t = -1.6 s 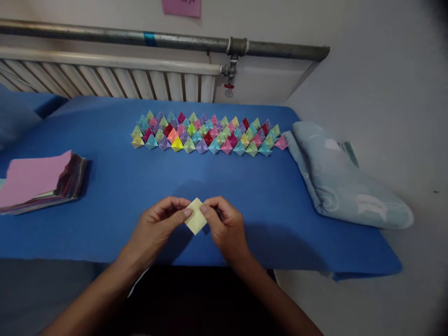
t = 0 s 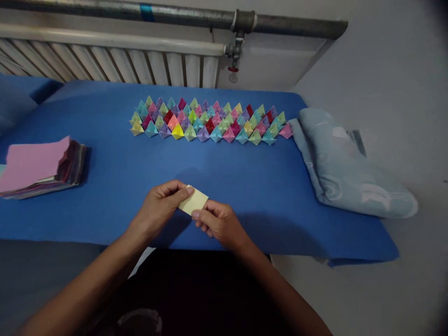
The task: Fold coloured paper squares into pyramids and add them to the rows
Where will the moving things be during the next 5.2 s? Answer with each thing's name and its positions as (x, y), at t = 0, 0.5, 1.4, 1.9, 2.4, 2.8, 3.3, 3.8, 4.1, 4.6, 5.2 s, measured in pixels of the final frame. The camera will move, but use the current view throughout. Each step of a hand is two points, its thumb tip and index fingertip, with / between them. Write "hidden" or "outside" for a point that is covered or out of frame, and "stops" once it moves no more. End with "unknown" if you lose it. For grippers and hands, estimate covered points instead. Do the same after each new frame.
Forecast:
pale yellow folded paper: (193, 202) (190, 202) (195, 213) (191, 210) stops
left hand: (196, 187)/(191, 196) (192, 184)/(187, 192) (195, 198)/(196, 205) (188, 196)/(192, 194) (176, 214)/(188, 213) (166, 215)/(180, 209) (181, 215)/(188, 211) (179, 211)/(190, 213) (184, 217)/(190, 210) (182, 212)/(188, 211) (183, 211)/(193, 207)
right hand: (193, 212)/(196, 219) (192, 212)/(196, 220) (202, 209)/(198, 212) (197, 215)/(192, 213) (199, 217)/(192, 213) (201, 217)/(192, 213) (198, 219)/(192, 212) (198, 219)/(193, 215) (198, 215)/(193, 214) (201, 215)/(197, 212) (203, 215)/(197, 215)

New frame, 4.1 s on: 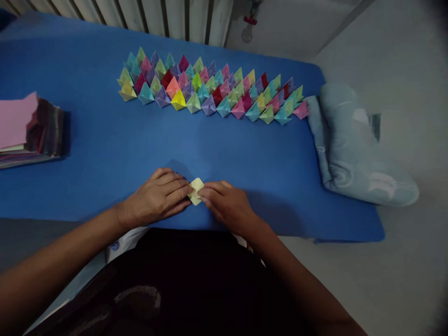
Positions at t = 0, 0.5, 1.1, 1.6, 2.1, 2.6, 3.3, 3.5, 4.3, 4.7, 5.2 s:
pale yellow folded paper: (196, 191) (197, 190) (198, 191) (199, 191) (200, 190) (199, 191) (198, 191) (197, 191) (202, 193) (197, 195) (210, 169)
left hand: (188, 198)/(195, 192) (186, 193)/(192, 192) (187, 193)/(197, 189) (189, 191)/(200, 188) (195, 188)/(197, 187) (197, 181)/(195, 186) (195, 182)/(189, 179) (190, 184)/(185, 178) (195, 187)/(199, 193) (191, 177)/(201, 181) (206, 170)/(198, 171)
right hand: (203, 197)/(197, 195) (206, 197)/(201, 194) (208, 198)/(201, 197) (210, 194)/(206, 197) (209, 188)/(206, 193) (209, 185)/(209, 191) (210, 187)/(209, 190) (212, 188)/(210, 190) (210, 189)/(209, 192) (213, 191)/(214, 192) (230, 178)/(228, 178)

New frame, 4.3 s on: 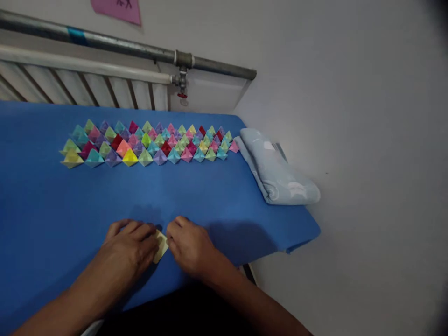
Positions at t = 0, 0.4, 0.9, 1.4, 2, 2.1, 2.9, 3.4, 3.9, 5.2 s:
pale yellow folded paper: (160, 245) (156, 249) (162, 219) (167, 219) (164, 236) (165, 237) (158, 246) (160, 247) (160, 243) (160, 240)
left hand: (151, 242)/(158, 246) (149, 230)/(160, 231) (157, 222)/(151, 224) (162, 225)/(155, 224) (155, 238)/(161, 236) (155, 239)/(160, 237) (151, 250)/(161, 243) (151, 253)/(163, 247) (152, 252)/(161, 244) (158, 237)/(151, 242)
right hand: (169, 238)/(169, 241) (172, 239)/(173, 240) (181, 223)/(181, 223) (166, 226)/(168, 232) (170, 235)/(165, 231) (172, 236)/(165, 230) (168, 250)/(160, 251) (171, 251)/(168, 251) (170, 247)/(169, 249) (165, 239)/(168, 242)

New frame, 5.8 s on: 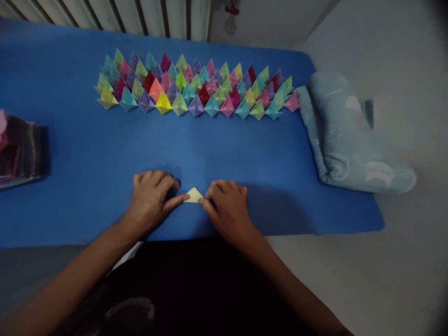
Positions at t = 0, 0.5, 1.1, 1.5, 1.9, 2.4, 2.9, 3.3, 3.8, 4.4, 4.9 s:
left hand: (184, 192)/(176, 187) (180, 199)/(180, 198) (180, 198)/(182, 200) (183, 197)/(182, 201) (182, 196)/(182, 201) (182, 195)/(181, 201) (182, 196)/(179, 202) (179, 196)/(182, 191) (188, 210)/(197, 200) (180, 212)/(193, 202) (173, 213)/(187, 202)
right hand: (202, 196)/(205, 199) (202, 197)/(205, 199) (204, 200)/(201, 199) (206, 199)/(204, 201) (206, 201)/(204, 201) (207, 195)/(206, 201) (208, 195)/(207, 200) (207, 195)/(207, 200) (209, 196)/(207, 198) (196, 201)/(194, 202) (197, 198)/(197, 204)

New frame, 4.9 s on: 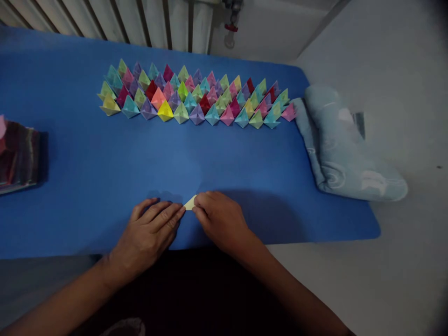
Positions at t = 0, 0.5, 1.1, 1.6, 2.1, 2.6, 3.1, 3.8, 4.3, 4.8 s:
pale yellow folded paper: (192, 203) (196, 204) (198, 205) (203, 207) (204, 208) (211, 215) (210, 214) (210, 208) (210, 197) (211, 195)
left hand: (174, 222)/(188, 211) (180, 220)/(190, 209) (194, 207)/(198, 197) (201, 206)/(200, 201) (205, 201)/(196, 203) (215, 210)/(204, 211) (213, 211)/(200, 209) (213, 204)/(203, 203) (209, 213)/(212, 200) (208, 206)/(209, 195)
right hand: (198, 206)/(198, 212) (213, 206)/(208, 208) (221, 211)/(216, 212) (223, 212)/(219, 215) (222, 209)/(219, 206) (216, 219)/(219, 209) (216, 216)/(217, 206) (214, 208)/(215, 189) (213, 200)/(207, 180) (215, 200)/(204, 181)

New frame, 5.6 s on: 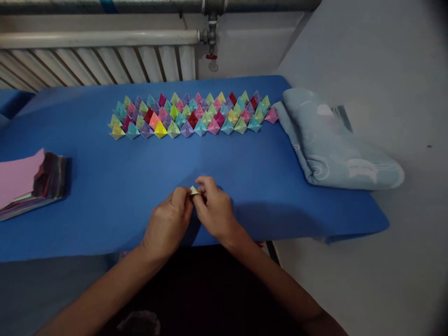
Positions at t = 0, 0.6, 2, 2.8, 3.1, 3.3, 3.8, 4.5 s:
pale yellow folded paper: (194, 192) (189, 200) (197, 207) (197, 206) (193, 200) (192, 199) (194, 199) (188, 206)
left hand: (191, 199)/(192, 196) (192, 194)/(187, 194) (200, 212)/(194, 223) (199, 204)/(194, 214) (190, 196)/(187, 209) (192, 194)/(189, 205) (193, 193)/(190, 203) (180, 203)/(188, 202)
right hand: (197, 192)/(190, 181) (197, 196)/(186, 194) (199, 195)/(201, 205) (196, 197)/(199, 205) (196, 201)/(202, 212) (197, 198)/(202, 208) (198, 200)/(201, 194) (195, 202)/(189, 204)

